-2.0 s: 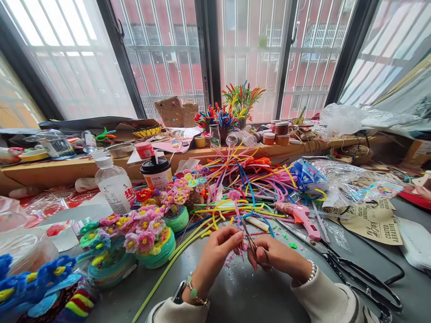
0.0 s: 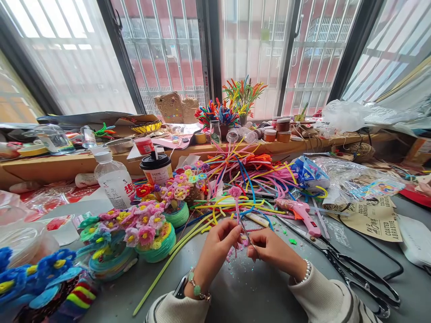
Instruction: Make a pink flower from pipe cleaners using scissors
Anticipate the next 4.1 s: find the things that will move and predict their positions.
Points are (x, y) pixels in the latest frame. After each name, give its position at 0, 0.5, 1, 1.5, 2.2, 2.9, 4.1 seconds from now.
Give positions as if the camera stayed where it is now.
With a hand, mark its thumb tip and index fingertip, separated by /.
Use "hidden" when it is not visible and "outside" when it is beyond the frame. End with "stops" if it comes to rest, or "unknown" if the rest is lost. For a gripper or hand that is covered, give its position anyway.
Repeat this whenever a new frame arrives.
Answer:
pink pipe cleaner flower: (238, 216) (242, 219) (240, 218) (239, 217) (244, 219) (244, 222) (240, 222)
left hand: (243, 226)/(242, 236) (247, 233)/(245, 244) (247, 233)/(246, 245) (245, 230)/(244, 241) (250, 235)/(247, 246) (248, 231)/(247, 241) (245, 228)/(243, 238)
right hand: (242, 251)/(257, 260) (257, 250)/(255, 263) (253, 253)/(252, 263) (255, 249)/(253, 265) (253, 251)/(247, 256) (258, 252)/(248, 261) (247, 250)/(255, 262)

